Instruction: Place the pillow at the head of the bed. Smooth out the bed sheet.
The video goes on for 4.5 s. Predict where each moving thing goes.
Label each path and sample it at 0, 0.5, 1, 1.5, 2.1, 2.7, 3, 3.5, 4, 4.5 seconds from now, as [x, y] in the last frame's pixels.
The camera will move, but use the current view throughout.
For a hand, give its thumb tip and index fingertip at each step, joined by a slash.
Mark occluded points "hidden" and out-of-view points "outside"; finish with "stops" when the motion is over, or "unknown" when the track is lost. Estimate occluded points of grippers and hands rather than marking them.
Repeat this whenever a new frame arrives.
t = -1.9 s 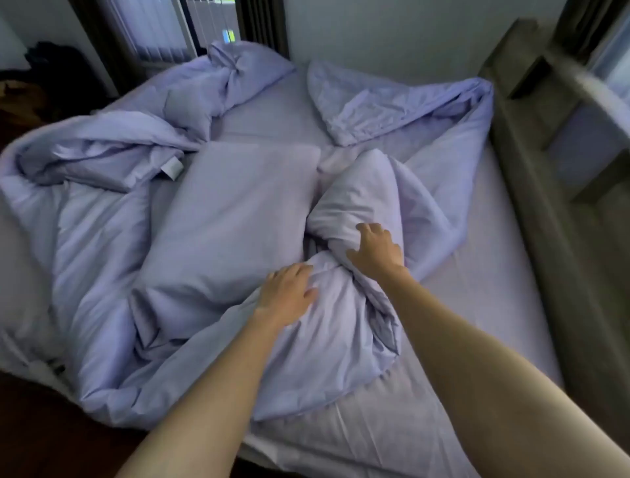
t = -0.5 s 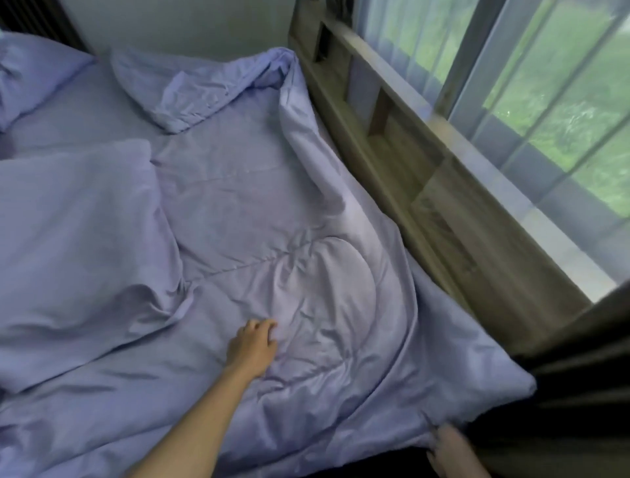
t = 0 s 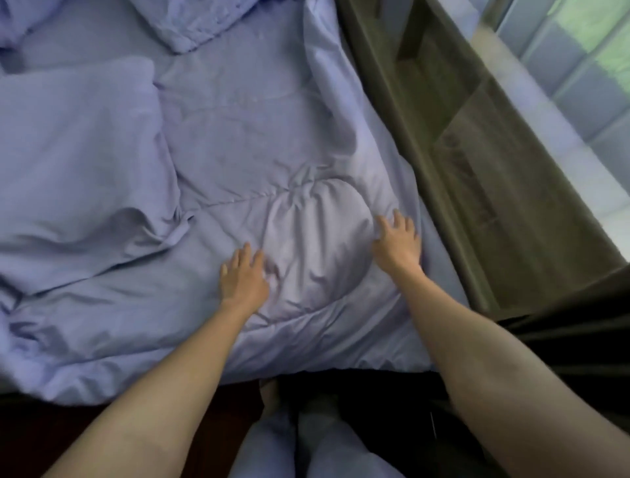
lavender quilted duvet: [222, 168] [218, 159] outside outside outside [1, 153] [8, 156] outside outside outside
left hand: [261, 276]/[253, 248] [256, 288]/[238, 263] [136, 291]/[124, 270] outside outside outside outside outside outside outside
right hand: [382, 236]/[385, 213] [404, 244]/[407, 236] [286, 231]/[299, 208] outside outside outside outside outside outside outside

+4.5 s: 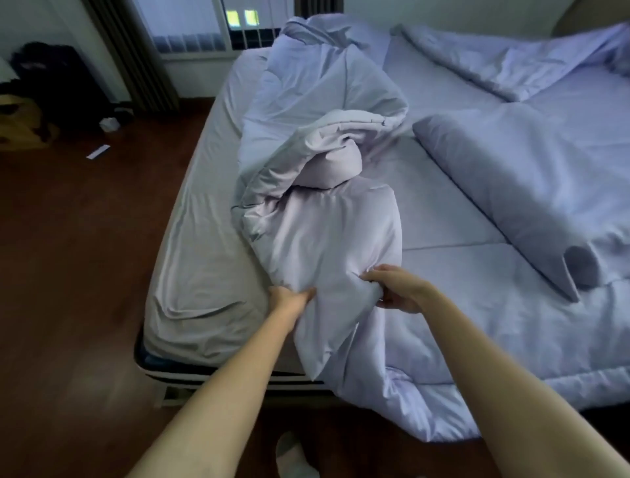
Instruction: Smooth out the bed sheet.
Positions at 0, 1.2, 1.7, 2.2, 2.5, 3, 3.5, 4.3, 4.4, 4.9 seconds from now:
lavender quilted duvet: [418, 187] [321, 189] [320, 185] [409, 158] [409, 158] [409, 158] [409, 158] [409, 158] [409, 158] [415, 160]
right hand: [359, 280]/[366, 280] [140, 342]/[166, 351] [179, 326]/[197, 312] [123, 219]/[147, 200] [64, 177]/[88, 162] [89, 113]/[109, 102] [158, 67]/[175, 59] [251, 111]/[269, 110] [260, 121]/[278, 119] [269, 141]/[279, 138]

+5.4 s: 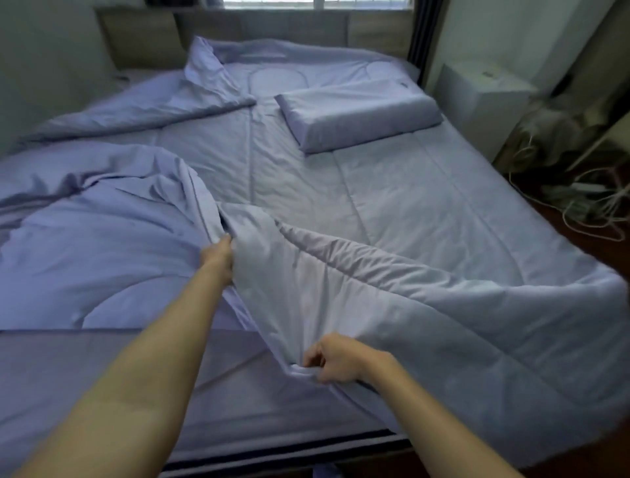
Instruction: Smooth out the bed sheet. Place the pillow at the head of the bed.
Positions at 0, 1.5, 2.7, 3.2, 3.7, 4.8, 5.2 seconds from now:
lavender quilted duvet: [295, 177] [255, 186] [199, 214] [164, 227] [126, 240] [239, 173] [239, 173]
left hand: [232, 234]/[225, 246] [68, 310]/[80, 290] unknown
right hand: [314, 378]/[309, 377] [73, 371]/[118, 341] outside outside outside outside outside

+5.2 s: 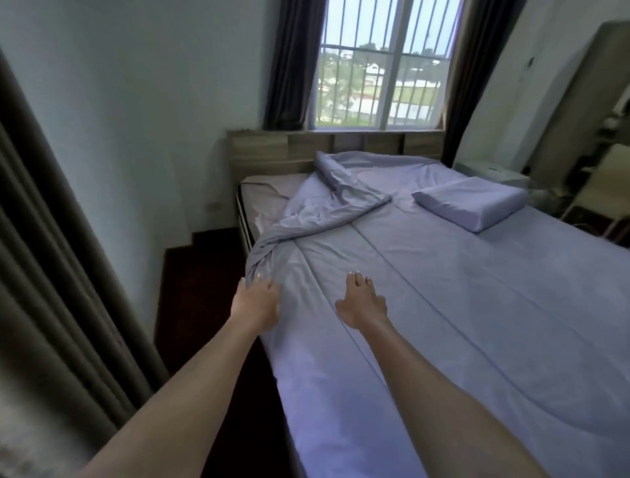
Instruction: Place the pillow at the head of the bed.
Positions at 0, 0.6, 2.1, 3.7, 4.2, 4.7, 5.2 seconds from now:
lavender quilted duvet: [433, 251] [433, 251] [389, 231] [384, 226] [382, 216] [361, 201] [368, 209]
left hand: [273, 298]/[274, 277] [287, 231]/[293, 222] [239, 220]/[251, 222] [263, 193]/[275, 190] unknown
right hand: [341, 298]/[352, 271] [338, 229]/[352, 217] [312, 192]/[313, 195] [263, 208]/[271, 213] [256, 202]/[267, 206] stops

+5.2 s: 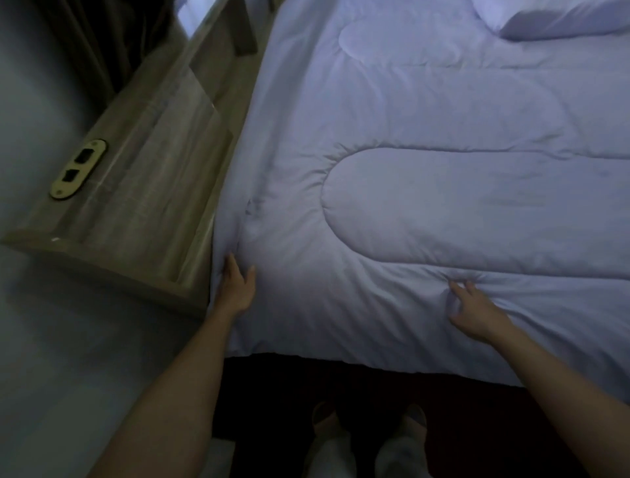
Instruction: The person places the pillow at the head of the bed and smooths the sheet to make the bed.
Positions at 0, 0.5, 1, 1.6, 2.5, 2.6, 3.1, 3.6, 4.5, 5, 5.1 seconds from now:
lavender quilted duvet: [532, 108] [568, 84] [515, 120] stops
left hand: [251, 267]/[226, 257] [254, 253]/[239, 262] [343, 256]/[321, 235] [445, 212]/[421, 194] [623, 225]/[606, 206] [626, 211]/[606, 191] outside outside outside outside outside
right hand: [448, 306]/[453, 281] [453, 289]/[456, 281] [460, 218]/[468, 198] [510, 293]/[497, 279] outside outside outside outside outside outside outside

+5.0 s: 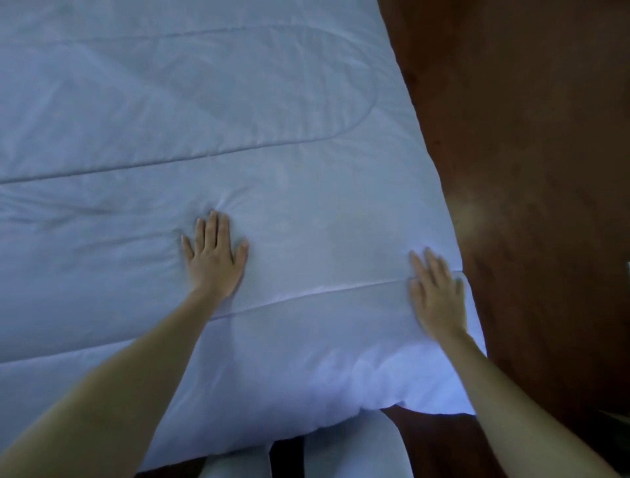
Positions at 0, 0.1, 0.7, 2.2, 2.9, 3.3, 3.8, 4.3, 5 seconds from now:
left hand: [241, 242]/[219, 217] [247, 242]/[228, 220] [369, 257]/[342, 242] [316, 205]/[298, 214] [361, 56]/[340, 57] [333, 78]/[315, 81] [291, 9]/[268, 12] outside outside
right hand: [414, 282]/[414, 258] [441, 273]/[445, 253] [458, 230]/[441, 208] [315, 138]/[291, 140] outside [329, 22]/[311, 15] outside outside outside

